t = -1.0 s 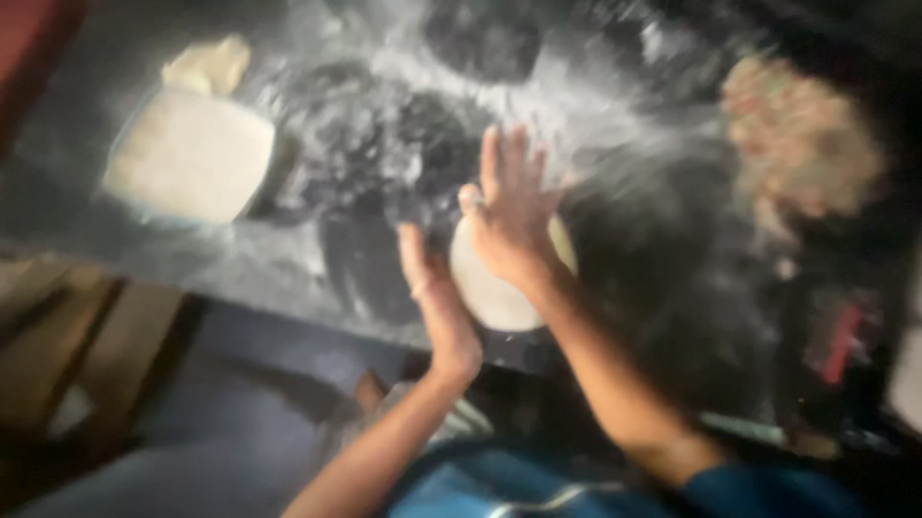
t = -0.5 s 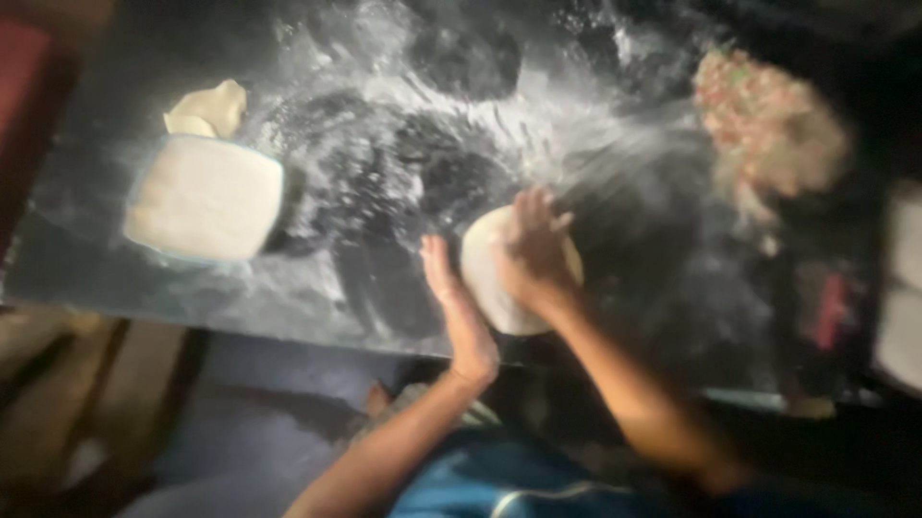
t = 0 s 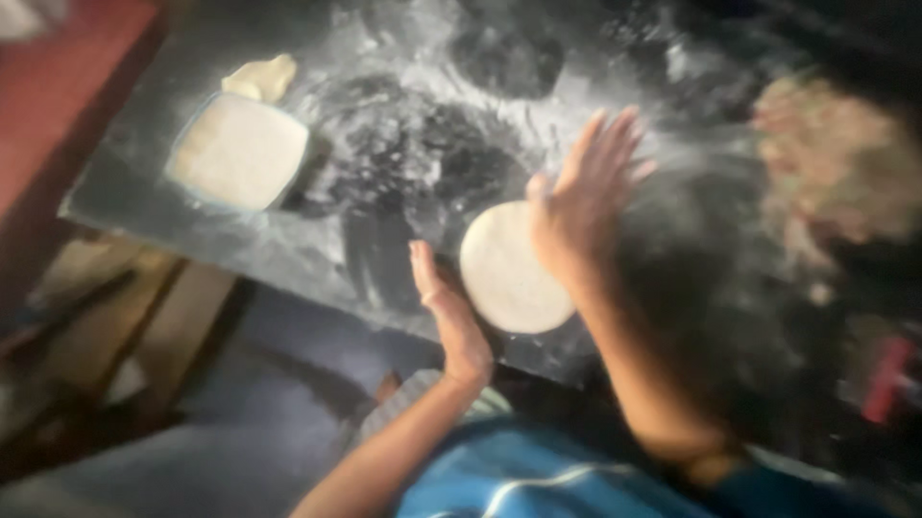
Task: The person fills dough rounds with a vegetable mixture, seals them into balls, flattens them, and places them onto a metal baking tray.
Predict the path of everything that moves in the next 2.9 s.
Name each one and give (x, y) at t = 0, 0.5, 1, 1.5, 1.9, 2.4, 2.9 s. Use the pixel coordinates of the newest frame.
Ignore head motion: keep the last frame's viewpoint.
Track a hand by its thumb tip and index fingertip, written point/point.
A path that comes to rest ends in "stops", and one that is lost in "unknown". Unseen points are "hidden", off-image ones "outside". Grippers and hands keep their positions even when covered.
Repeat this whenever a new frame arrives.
flattened round dough disc: (520, 266) (534, 273) (508, 276) outside outside outside outside
left hand: (429, 300)/(418, 245) (482, 350)/(435, 301) (440, 338)/(413, 322) outside/(340, 502) outside outside outside
right hand: (518, 184)/(572, 132) (431, 249)/(478, 184) (498, 193)/(500, 236) outside/(395, 481) outside outside outside

